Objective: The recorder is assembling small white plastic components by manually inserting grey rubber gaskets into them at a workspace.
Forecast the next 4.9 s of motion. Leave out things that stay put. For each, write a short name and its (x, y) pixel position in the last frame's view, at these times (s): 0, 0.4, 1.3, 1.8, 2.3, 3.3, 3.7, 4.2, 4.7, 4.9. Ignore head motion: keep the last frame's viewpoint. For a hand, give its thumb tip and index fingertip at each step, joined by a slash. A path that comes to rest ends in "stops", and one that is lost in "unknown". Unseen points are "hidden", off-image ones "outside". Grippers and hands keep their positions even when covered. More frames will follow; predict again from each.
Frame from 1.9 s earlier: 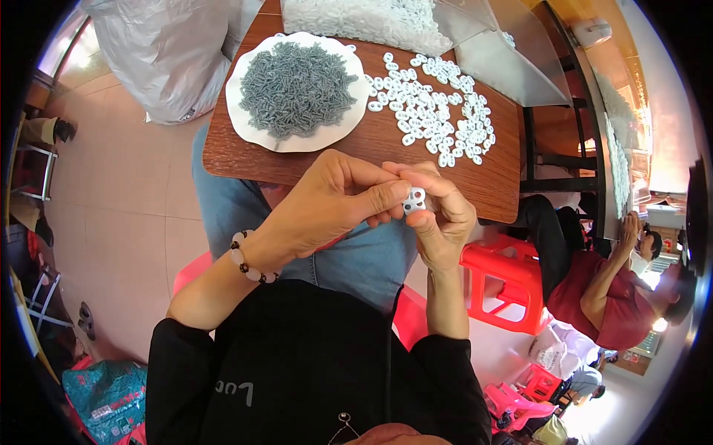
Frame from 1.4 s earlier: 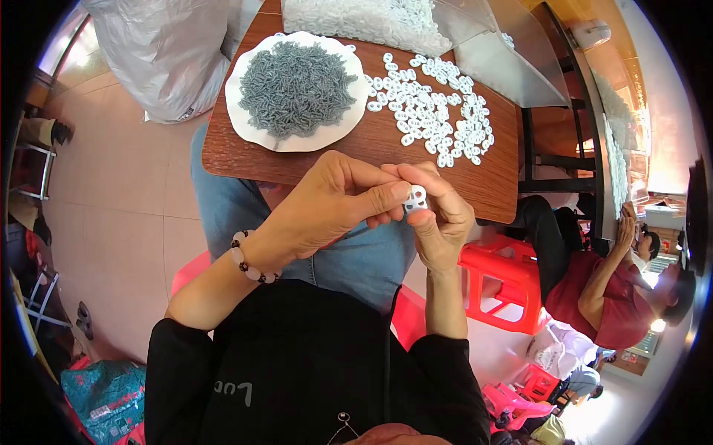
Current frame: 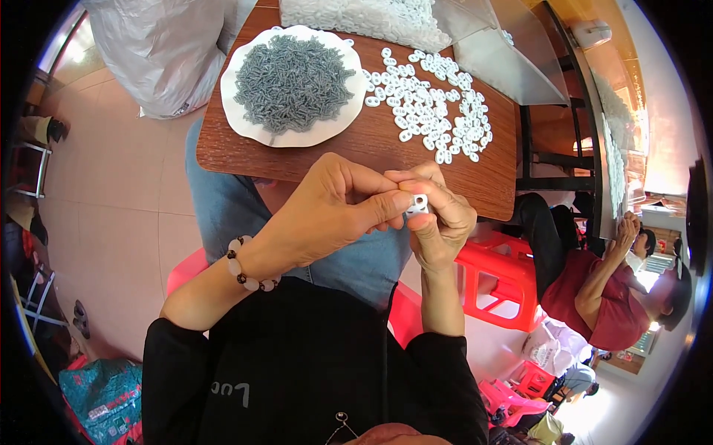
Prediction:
small white plastic component: (417, 205) (416, 209) (416, 204) (408, 193) (407, 196) (406, 180) (401, 175) (395, 173) stops
left hand: (409, 202)/(403, 219) (408, 206)/(404, 220) (410, 201)/(401, 222) (401, 192)/(398, 208) (397, 197)/(389, 213) (397, 177)/(401, 194) (393, 169)/(399, 185) (388, 168)/(391, 185) (389, 162)/(389, 182) (389, 161)/(387, 183)
right hand: (413, 229)/(400, 182) (411, 234)/(400, 187) (408, 218)/(400, 183) (397, 201)/(393, 175) (396, 210)/(389, 175) (407, 192)/(393, 155) (424, 188)/(392, 146) (428, 179)/(385, 148) (404, 175)/(384, 144) (404, 176)/(384, 145)

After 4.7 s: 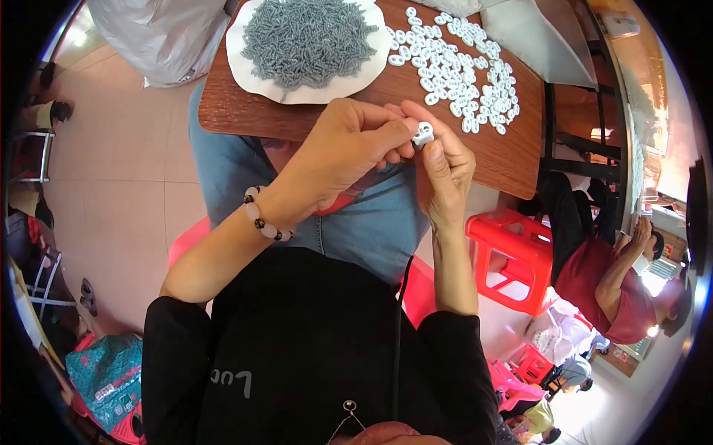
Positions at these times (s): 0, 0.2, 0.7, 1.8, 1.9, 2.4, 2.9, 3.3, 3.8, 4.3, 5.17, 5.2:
small white plastic component: (423, 133) (423, 133) (424, 134) (425, 137) (420, 134) (415, 134) (417, 135) (418, 135) (420, 136) (417, 134) (458, 115) (470, 108)
left hand: (418, 124)/(416, 147) (417, 123)/(414, 148) (417, 123)/(415, 147) (414, 127)/(412, 152) (408, 125)/(408, 150) (401, 122)/(405, 142) (401, 123)/(407, 143) (404, 122)/(409, 143) (405, 123)/(410, 144) (403, 123)/(408, 144) (405, 125)/(409, 149) (405, 130)/(408, 154)
right hand: (433, 140)/(410, 105) (433, 141)/(410, 106) (440, 145)/(411, 107) (445, 152)/(408, 111) (441, 149)/(403, 111) (428, 145)/(400, 110) unknown

